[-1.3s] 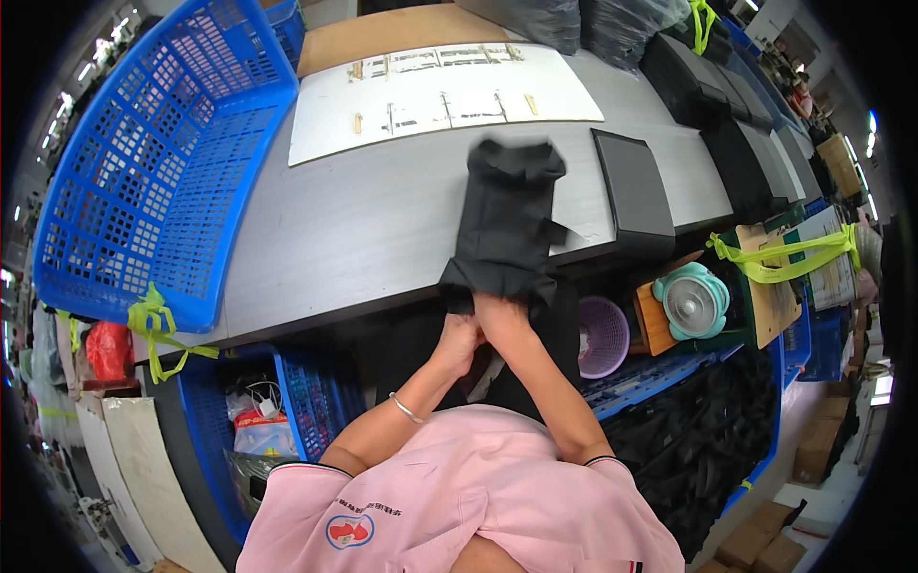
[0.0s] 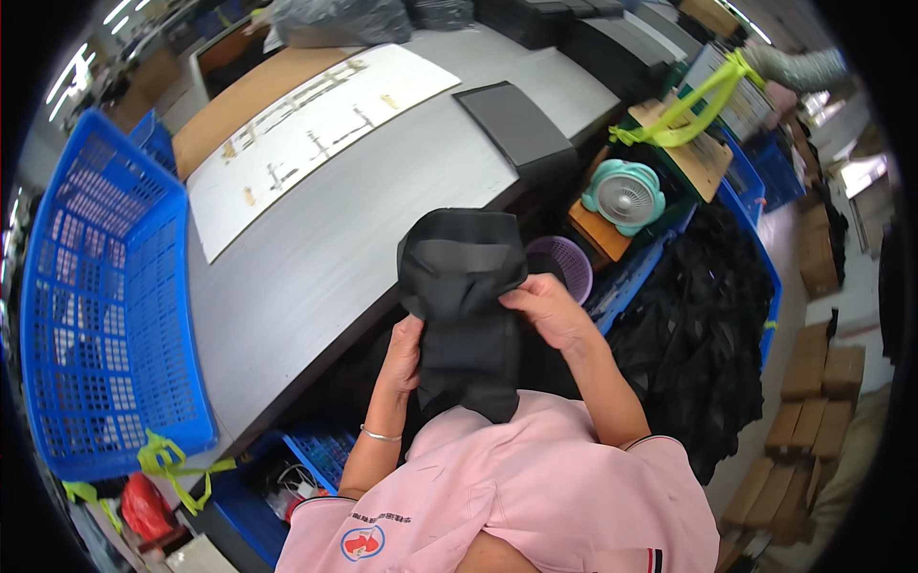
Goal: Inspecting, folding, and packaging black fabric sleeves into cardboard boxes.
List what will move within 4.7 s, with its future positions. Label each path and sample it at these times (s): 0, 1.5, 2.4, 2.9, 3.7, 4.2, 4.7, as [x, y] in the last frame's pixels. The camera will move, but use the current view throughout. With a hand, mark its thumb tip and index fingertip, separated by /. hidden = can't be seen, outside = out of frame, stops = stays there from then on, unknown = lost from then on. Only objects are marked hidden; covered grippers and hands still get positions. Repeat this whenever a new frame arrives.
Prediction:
black fabric sleeve: [463, 308] [756, 359] hidden hidden hidden hidden hidden
stack of dark grey insert panels: [516, 130] [508, 132] [630, 233] [684, 321] [672, 327] [655, 277] [425, 124]
left hand: [425, 310]/[448, 306] [484, 119]/[433, 121] [591, 223]/[612, 242] [637, 280]/[638, 304] [621, 284]/[630, 305] [595, 240]/[596, 256] [400, 110]/[378, 108]
right hand: [500, 298]/[487, 294] [752, 374]/[754, 375] [685, 335]/[689, 322] [698, 357]/[697, 323] [683, 347]/[696, 319] [656, 314]/[677, 286] [685, 330]/[713, 326]

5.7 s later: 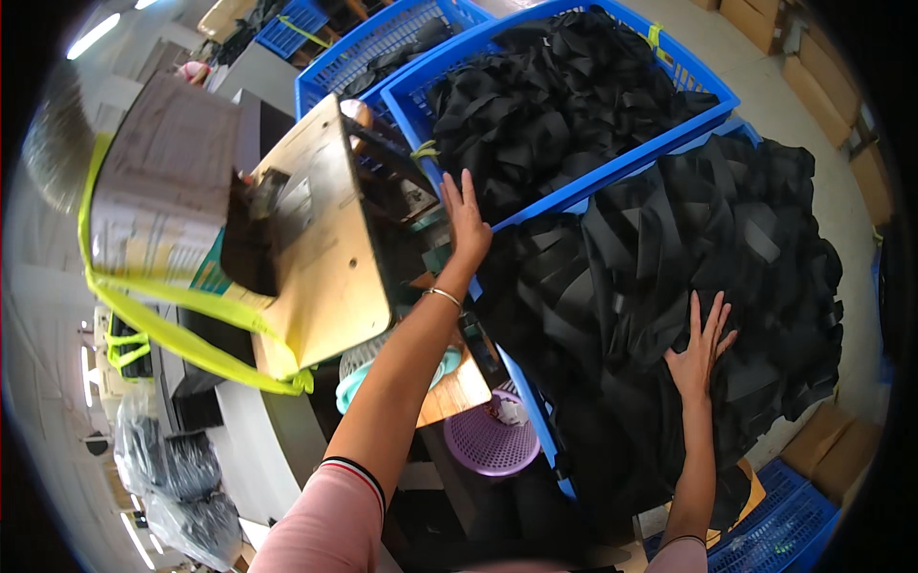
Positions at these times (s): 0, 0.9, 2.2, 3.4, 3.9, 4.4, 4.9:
bunch of black fabric sleeves: hidden [516, 149] [541, 154] outside outside outside outside
left hand: [476, 223]/[465, 169] [482, 178]/[475, 132] [538, 176]/[542, 161] outside outside outside outside
right hand: [671, 344]/[697, 292] [659, 389]/[703, 357] [663, 362]/[712, 338] [681, 324]/[703, 275] [665, 294]/[679, 242] [647, 288]/[652, 241] [653, 274]/[666, 234]

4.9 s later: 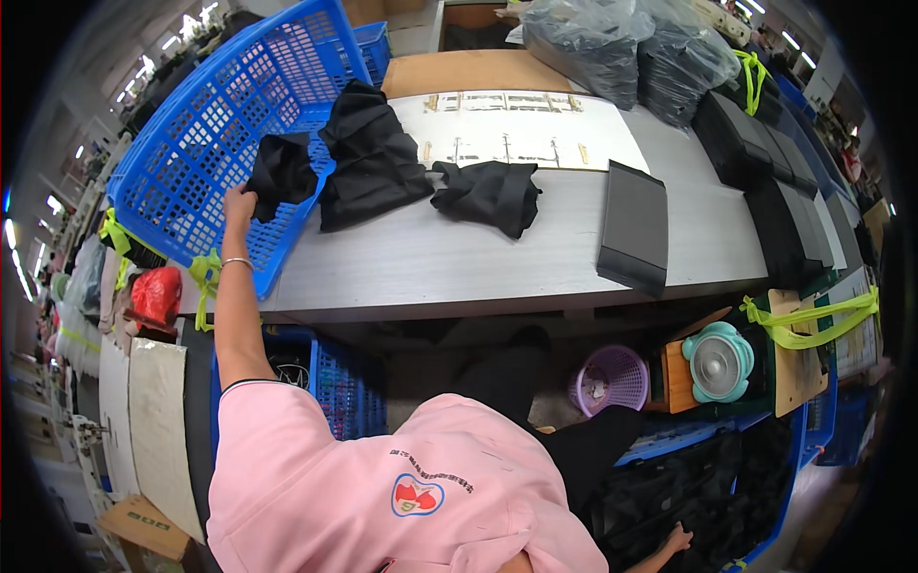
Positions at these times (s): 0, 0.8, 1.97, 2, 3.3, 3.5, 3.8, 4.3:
left hand: [257, 198]/[252, 185] [341, 183]/[345, 176] [649, 335]/[667, 336] [658, 347]/[675, 347] [683, 458]/[709, 426] stops
right hand: [679, 523]/[691, 534] [680, 527]/[696, 534] [684, 506]/[701, 504] [689, 500]/[705, 496] [734, 464]/[736, 462] [728, 464]/[734, 458] [725, 460]/[725, 460] [738, 447]/[748, 433]

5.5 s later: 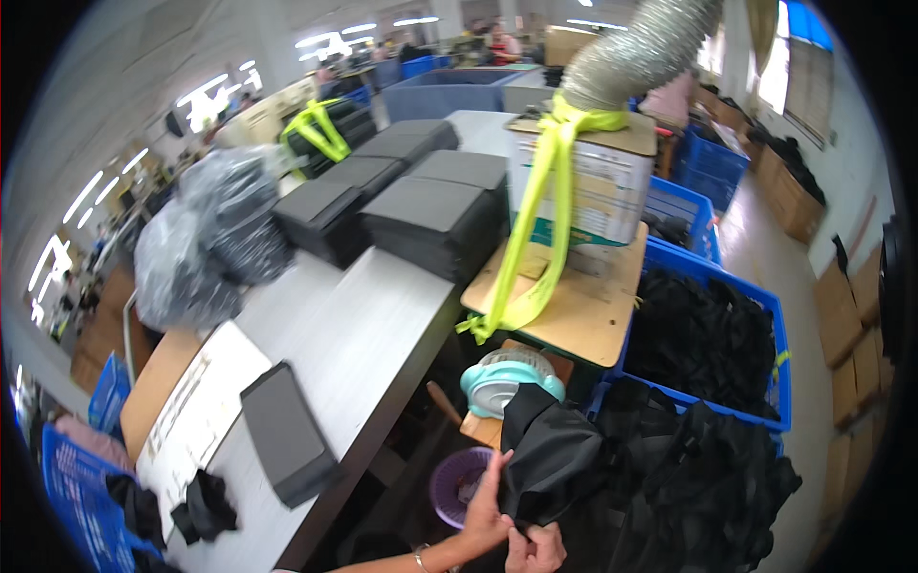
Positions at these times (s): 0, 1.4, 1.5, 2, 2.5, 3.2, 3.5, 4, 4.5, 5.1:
black fabric sleeve: [549, 456] [213, 550] [227, 538] [258, 559] [341, 571] [272, 551] [256, 540] [231, 551] outside outside
left hand: [531, 510]/[496, 451] [190, 557]/[174, 544] outside/[208, 561] outside outside outside outside/[260, 571] [213, 522]/[211, 518] [231, 563]/[230, 562] [209, 556]/[234, 550]
right hand: [510, 526]/[514, 527] outside outside [301, 572]/[285, 563] [264, 528]/[260, 502] [241, 543]/[236, 527] [247, 543]/[237, 525] outside outside/[245, 540] [259, 566]/outside

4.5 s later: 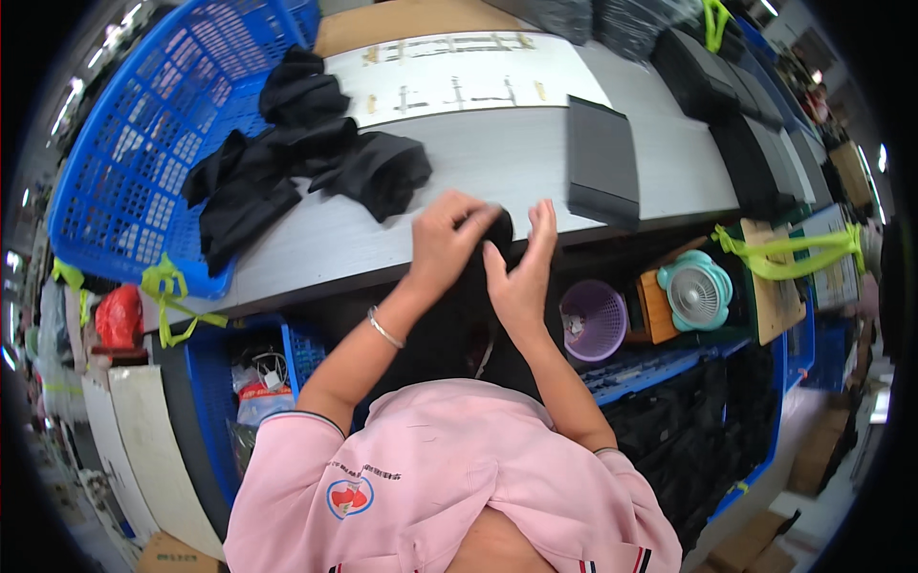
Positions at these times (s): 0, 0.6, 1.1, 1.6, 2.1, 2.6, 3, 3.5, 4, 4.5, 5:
black fabric sleeve: [485, 251] [482, 292] [492, 362] [456, 291] [476, 284] [461, 282] [455, 226] [503, 164] [503, 169] [491, 170] [474, 156]
left hand: [490, 214]/[482, 211] [426, 187]/[458, 202] [610, 294]/[598, 284] [498, 256]/[484, 202] [490, 316]/[498, 269] [472, 297]/[478, 270] [415, 249]/[435, 238] [441, 202]/[441, 187] [496, 208]/[493, 198] [485, 214]/[487, 196] [469, 187]/[469, 178]
right hand: [492, 246]/[543, 205] [534, 241]/[502, 250] [416, 290]/[427, 299] [530, 275]/[531, 263] [547, 221]/[534, 220] [522, 260]/[528, 224] [555, 217]/[559, 212] [541, 198]/[544, 187] [503, 213]/[510, 193] [499, 218]/[503, 212] [550, 187]/[550, 186]

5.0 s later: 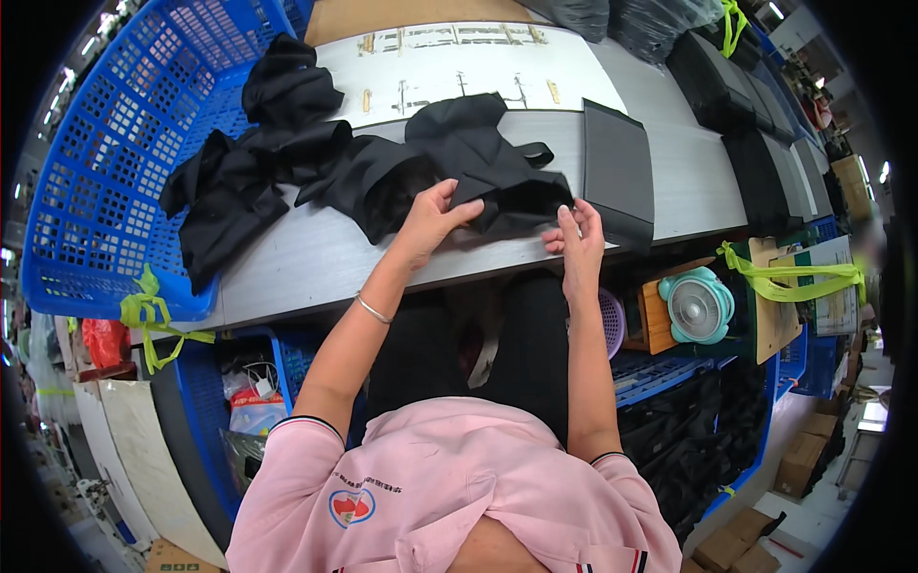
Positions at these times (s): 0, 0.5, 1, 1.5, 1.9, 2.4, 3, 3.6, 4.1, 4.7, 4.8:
black fabric sleeve: [485, 168] [508, 162] [498, 176] [513, 183] [513, 183] [513, 183] [513, 183] [538, 181] [548, 217] [549, 235] [544, 234]
single dark grey insert panel: hidden hidden hidden [632, 149] [650, 159] [533, 330] [526, 321] [533, 324] stops
left hand: [479, 205]/[478, 193] [460, 196]/[453, 164] [458, 196]/[470, 173] [519, 244]/[509, 200] [569, 312]/[574, 277] [525, 333]/[564, 285] [493, 279]/[485, 250] [537, 298]/[562, 293] [517, 317]/[511, 255] [515, 320]/[545, 283] [515, 319]/[538, 282]
right hand: [567, 208]/[565, 204] [578, 209]/[586, 201] [567, 209]/[573, 199] [619, 170]/[618, 171] [645, 199]/[645, 200] [545, 387]/[538, 386] [545, 364]/[550, 337] [536, 284]/[538, 267] [565, 258]/[551, 239] [574, 265]/[557, 248] [573, 264]/[553, 248]

